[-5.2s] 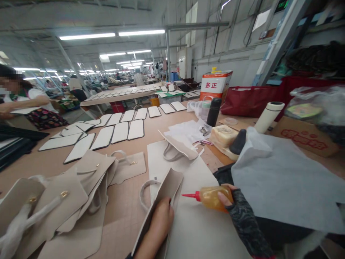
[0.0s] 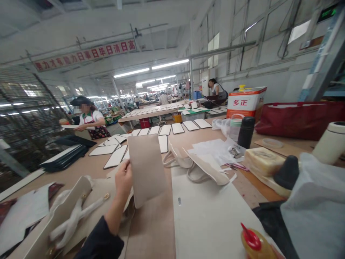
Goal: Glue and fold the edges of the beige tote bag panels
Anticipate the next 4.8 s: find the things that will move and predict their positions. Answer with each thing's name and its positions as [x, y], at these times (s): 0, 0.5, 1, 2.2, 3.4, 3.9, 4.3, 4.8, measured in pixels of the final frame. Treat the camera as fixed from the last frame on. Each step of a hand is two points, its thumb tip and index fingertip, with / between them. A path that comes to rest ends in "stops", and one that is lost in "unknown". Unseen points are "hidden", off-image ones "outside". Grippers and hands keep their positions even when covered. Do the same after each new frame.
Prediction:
glue squeeze bottle with red nozzle: hidden hidden [263, 253] [254, 247] hidden hidden hidden [244, 243]
beige tote panel with handle: [147, 169] [172, 213] [175, 200] [184, 221] [182, 226] stops
left hand: [132, 166]/[133, 160] [189, 229]/[189, 211] [156, 213]/[164, 204] [205, 244]/[199, 238] [196, 227]/[201, 232] stops

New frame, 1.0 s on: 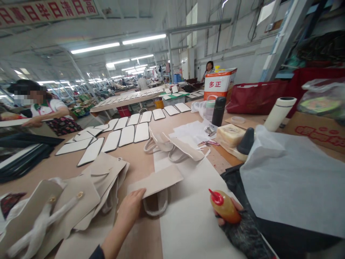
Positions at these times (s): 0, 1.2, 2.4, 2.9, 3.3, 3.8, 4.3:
glue squeeze bottle with red nozzle: [225, 207] [219, 205] hidden hidden hidden [211, 204] [212, 219]
beige tote panel with handle: [155, 183] [163, 200] [162, 205] stops
left hand: [136, 199]/[145, 189] [182, 213]/[177, 209] [175, 202]/[179, 204] stops

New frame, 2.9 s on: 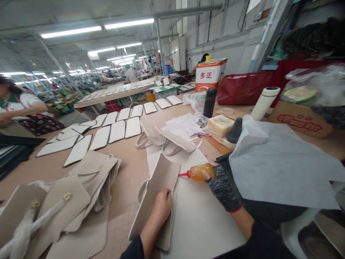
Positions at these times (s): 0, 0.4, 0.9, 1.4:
glue squeeze bottle with red nozzle: hidden hidden [203, 194] [204, 207]

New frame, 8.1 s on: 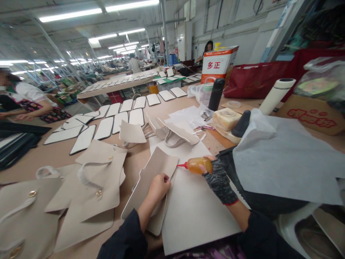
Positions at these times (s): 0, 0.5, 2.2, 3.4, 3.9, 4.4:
glue squeeze bottle with red nozzle: [199, 165] [200, 175] [214, 178] hidden hidden [212, 181]
beige tote panel with handle: [150, 186] [150, 187] [151, 185] [142, 132] stops
beige tote panel with handle: [101, 180] [101, 180] [101, 180] [101, 180] [77, 203] hidden
left hand: [166, 182]/[169, 181] [167, 182]/[169, 181] [170, 187]/[174, 187] [99, 151]/[92, 141] [51, 179]/[54, 179] unknown
right hand: [202, 167]/[204, 159] [203, 174]/[205, 167] [219, 177]/[208, 178] unknown

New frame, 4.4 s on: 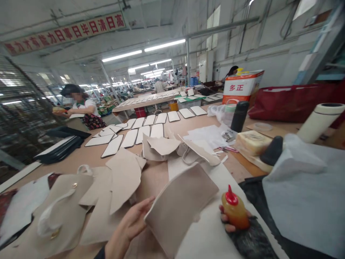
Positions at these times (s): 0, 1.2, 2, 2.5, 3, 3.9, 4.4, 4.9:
glue squeeze bottle with red nozzle: [235, 209] hidden [230, 207] [230, 211] [225, 209] [214, 190] [210, 184] [213, 188]
beige tote panel with handle: hidden [151, 197] [143, 203] [144, 206] [160, 208] [165, 203] stops

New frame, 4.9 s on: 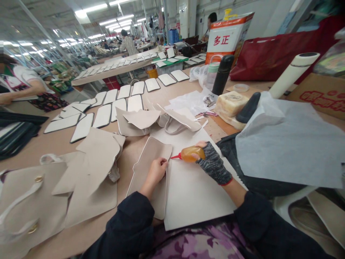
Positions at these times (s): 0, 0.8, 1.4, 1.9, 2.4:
glue squeeze bottle with red nozzle: [192, 154] [194, 176] [194, 193] [212, 173] [208, 168]
left hand: [166, 163]/[168, 163] [166, 163]/[168, 163] [166, 163]/[168, 163] [166, 169]/[169, 166] [167, 178]/[172, 172]
right hand: [195, 154]/[196, 146] [198, 175]/[199, 166] [197, 191]/[198, 181] [221, 164]/[206, 167] [213, 163]/[201, 165]

